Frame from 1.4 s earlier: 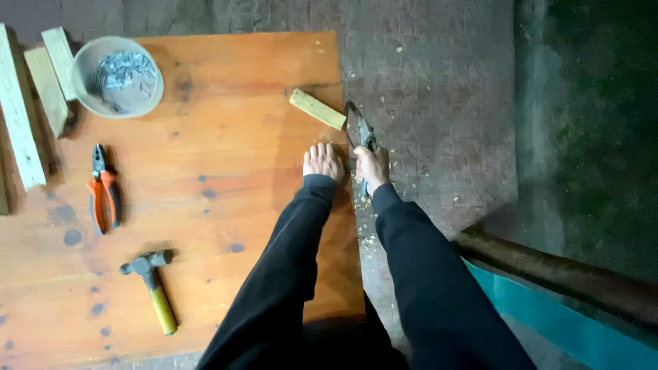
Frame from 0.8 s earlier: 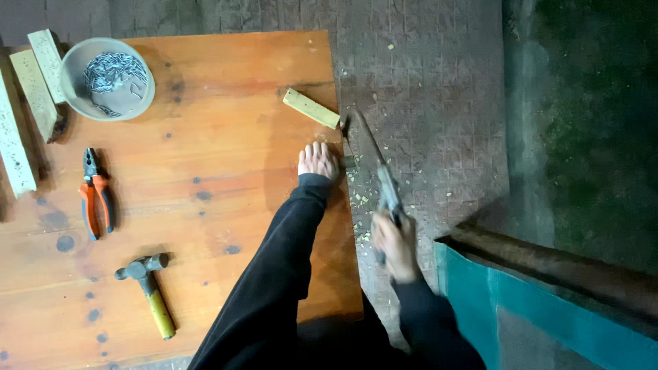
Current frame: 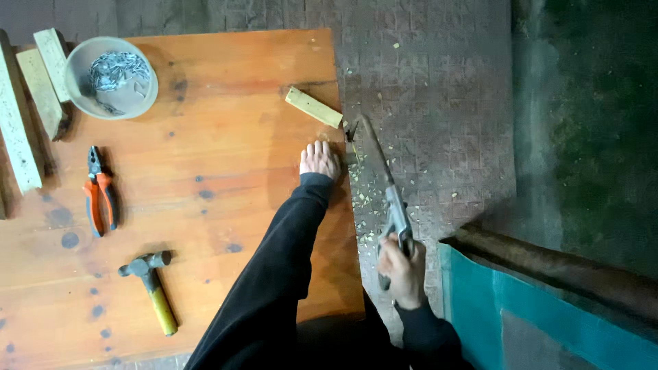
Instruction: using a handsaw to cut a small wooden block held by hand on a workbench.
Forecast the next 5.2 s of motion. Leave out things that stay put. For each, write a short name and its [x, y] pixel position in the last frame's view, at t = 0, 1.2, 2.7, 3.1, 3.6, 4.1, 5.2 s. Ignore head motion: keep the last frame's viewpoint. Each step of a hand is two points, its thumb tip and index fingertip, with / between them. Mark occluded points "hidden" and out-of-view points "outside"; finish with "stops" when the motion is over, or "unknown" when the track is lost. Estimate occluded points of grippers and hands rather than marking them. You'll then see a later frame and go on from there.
hacksaw with grey handle: [390, 191] [386, 189] [368, 130] [377, 171] [373, 173] [363, 128] [365, 129]
right hand: [382, 234]/[385, 260] [379, 238]/[383, 255] [362, 157]/[364, 173] [369, 219]/[372, 237] [367, 222]/[366, 238] [356, 152]/[361, 164] [358, 146]/[361, 160]

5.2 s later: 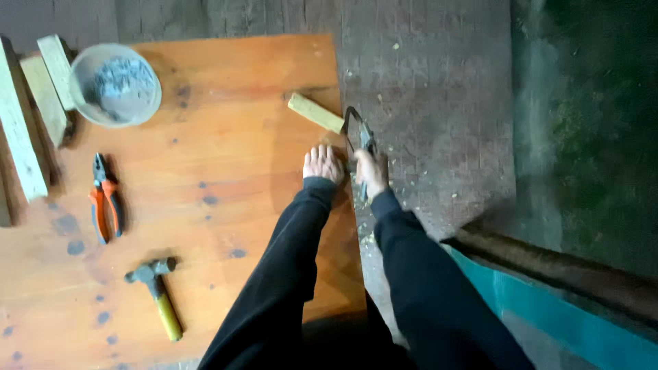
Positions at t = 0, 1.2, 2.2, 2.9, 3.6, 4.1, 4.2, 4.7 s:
hacksaw with grey handle: [363, 137] [366, 142] [383, 184] [369, 157] [387, 204] [368, 144] [365, 140] [387, 203]
right hand: [356, 154]/[359, 168] [361, 155]/[365, 168] [379, 223]/[388, 244] [363, 180]/[370, 196] [384, 253]/[389, 274] [361, 166]/[370, 185] [359, 172]/[362, 184] [381, 246]/[388, 272]

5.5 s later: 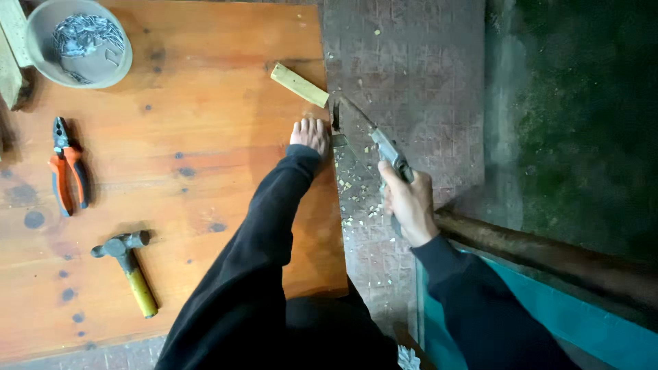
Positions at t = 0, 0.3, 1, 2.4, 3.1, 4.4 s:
hacksaw with grey handle: [379, 146] [387, 145] [352, 117] [368, 118] [373, 147] [359, 124]
left hand: [326, 135]/[318, 128] [327, 137]/[321, 127] [326, 142]/[322, 125] [332, 153]/[326, 133] [334, 150]/[330, 131] [331, 152]/[331, 136]
right hand: [385, 164]/[384, 183] [391, 159]/[399, 182] [349, 135]/[351, 145] [365, 130]/[368, 140] [371, 181]/[370, 200] [358, 158]/[361, 156]

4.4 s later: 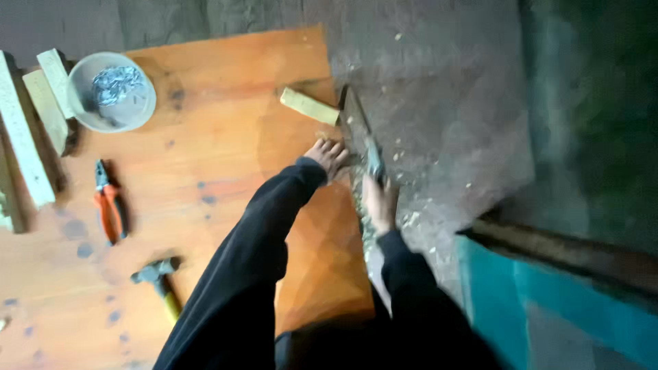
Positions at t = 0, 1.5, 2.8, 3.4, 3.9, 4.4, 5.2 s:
hacksaw with grey handle: [367, 142] [382, 191] [379, 188] [375, 169] [369, 127] [382, 158] [368, 126]
right hand: [368, 177]/[373, 174] [380, 245]/[382, 260] [377, 242]/[379, 266] [370, 218]/[372, 236] [365, 162]/[366, 180] [376, 195]/[387, 197] [365, 159]/[365, 170]

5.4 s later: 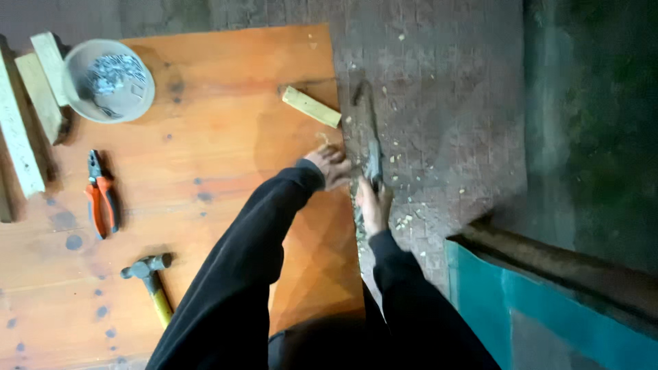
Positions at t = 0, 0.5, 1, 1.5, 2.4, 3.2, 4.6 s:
hacksaw with grey handle: [371, 142] [373, 137] [371, 144] [375, 148] [385, 163] [375, 187] [379, 189]
small dark wooden block: [352, 172] [349, 166] [348, 166] [345, 165] [344, 161] stops
left hand: [351, 181]/[347, 164] [345, 177]/[343, 158] [342, 171]/[338, 161] [344, 176]/[333, 161] [342, 170]/[336, 155] [345, 166]/[331, 159] [345, 165]/[329, 159]
right hand: [361, 178]/[362, 192] [366, 169]/[366, 184] [367, 166]/[370, 182] [378, 159]/[386, 172] [387, 195]/[392, 215] [367, 230]/[370, 251] [368, 235]/[370, 253]

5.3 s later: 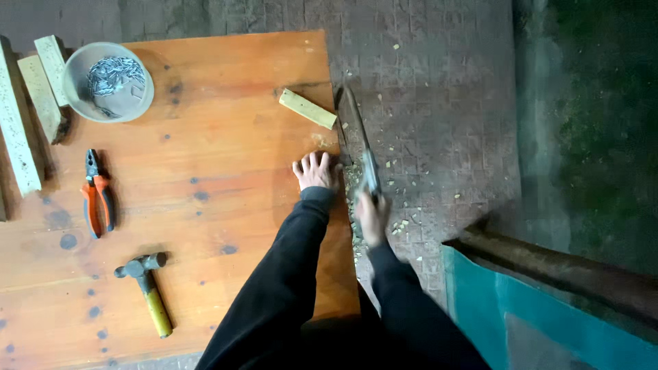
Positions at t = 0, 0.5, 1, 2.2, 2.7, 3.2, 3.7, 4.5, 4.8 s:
hacksaw with grey handle: [366, 154] [374, 185] [378, 201] [370, 165] [372, 178] [371, 188] [373, 196] [359, 143] [368, 170]
right hand: [357, 191]/[359, 202] [363, 225]/[367, 249] [373, 255]/[367, 260] [363, 207]/[363, 223] [365, 221]/[365, 235] [365, 232]/[365, 250] [368, 250]/[365, 265] [351, 181]/[355, 187] [358, 214]/[363, 222]

